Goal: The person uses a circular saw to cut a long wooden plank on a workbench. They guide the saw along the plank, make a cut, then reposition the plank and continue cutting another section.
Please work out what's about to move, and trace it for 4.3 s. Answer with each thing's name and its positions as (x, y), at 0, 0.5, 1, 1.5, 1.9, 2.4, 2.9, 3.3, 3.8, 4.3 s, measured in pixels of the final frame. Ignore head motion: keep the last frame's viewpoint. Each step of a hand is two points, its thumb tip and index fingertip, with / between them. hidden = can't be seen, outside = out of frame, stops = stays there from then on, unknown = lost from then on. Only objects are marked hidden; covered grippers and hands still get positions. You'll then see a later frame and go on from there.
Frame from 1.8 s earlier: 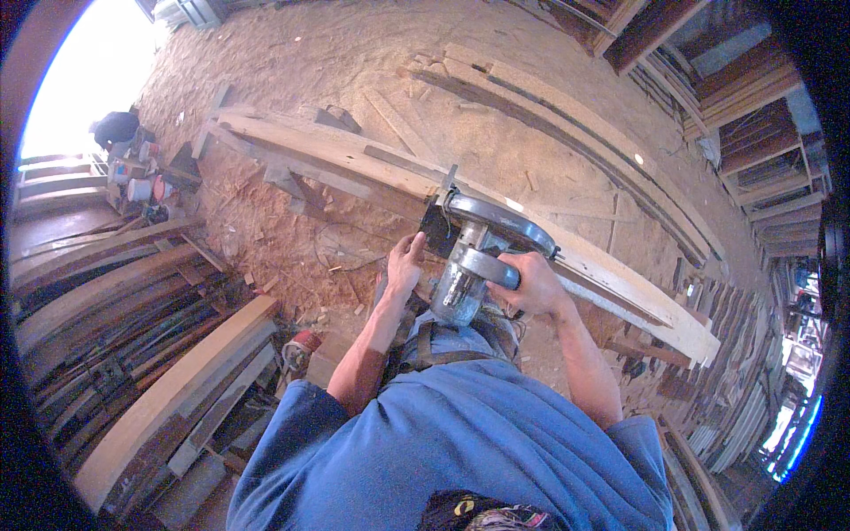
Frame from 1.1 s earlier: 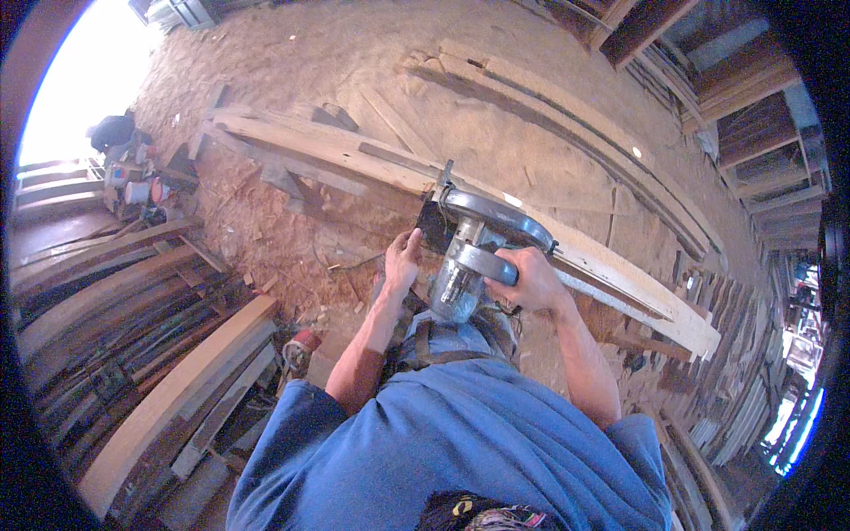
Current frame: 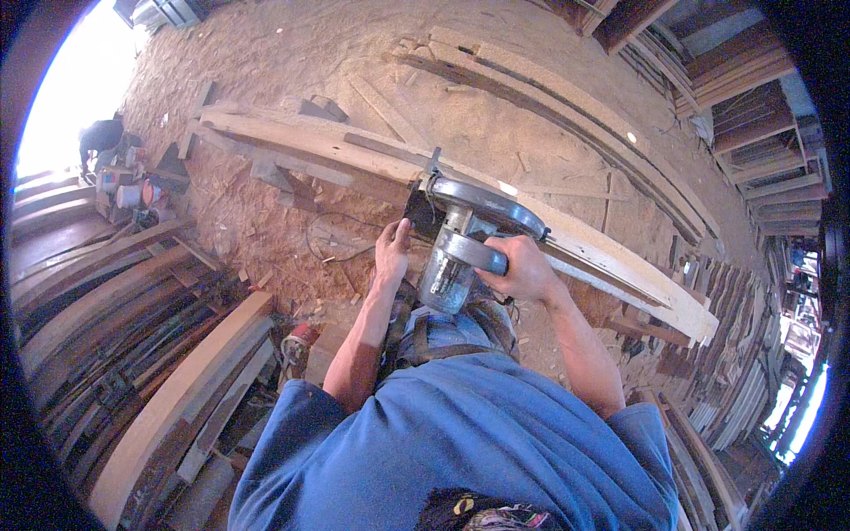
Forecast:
silver circular saw: (458, 227) (456, 226) (453, 224) (450, 224) (448, 223) (445, 221) (439, 225) (453, 234) (450, 233) (488, 241)
left hand: (406, 220)/(409, 225) (403, 219)/(406, 226) (399, 217)/(404, 224) (397, 217)/(401, 222) (394, 216)/(399, 221) (392, 216)/(396, 221) (386, 216)/(391, 217) (399, 222)/(406, 232) (397, 222)/(406, 228) (433, 224)/(432, 227)
right hand: (481, 270)/(489, 261) (480, 272)/(481, 259) (477, 272)/(478, 258) (475, 273)/(476, 256) (472, 268)/(475, 256) (470, 269)/(471, 257) (466, 272)/(465, 255) (484, 282)/(480, 266) (478, 281)/(476, 266) (501, 287)/(505, 267)

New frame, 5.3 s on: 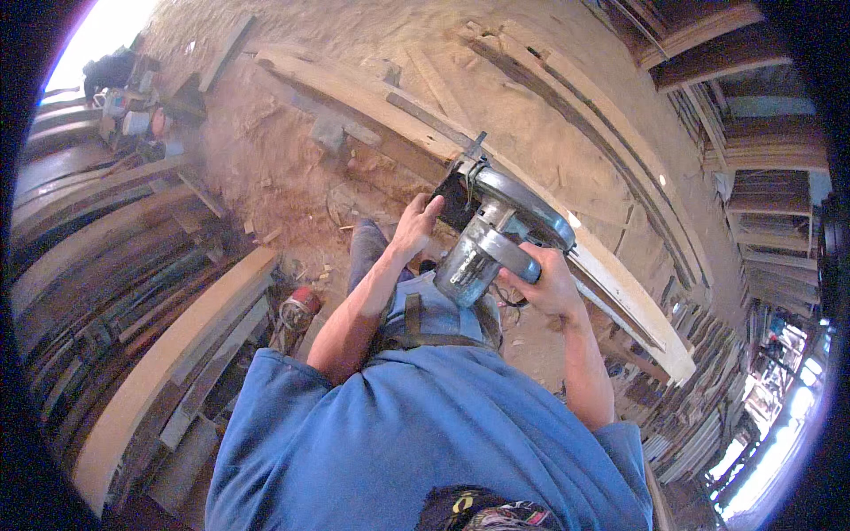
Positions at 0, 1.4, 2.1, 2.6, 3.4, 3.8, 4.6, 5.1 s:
silver circular saw: (490, 224) (486, 217) (481, 215) (479, 213) (477, 210) (472, 210) (479, 209) (478, 206)
left hand: (438, 199)/(439, 203) (435, 194)/(434, 203) (429, 193)/(429, 197) (428, 189)/(427, 201) (422, 188)/(425, 200) (421, 189)/(421, 196) (434, 189)/(430, 190) (425, 186)/(426, 196)
right hand: (503, 277)/(512, 259) (497, 266)/(508, 257) (491, 267)/(498, 251) (488, 262)/(501, 252) (485, 259)/(495, 250) (484, 259)/(495, 247) stops

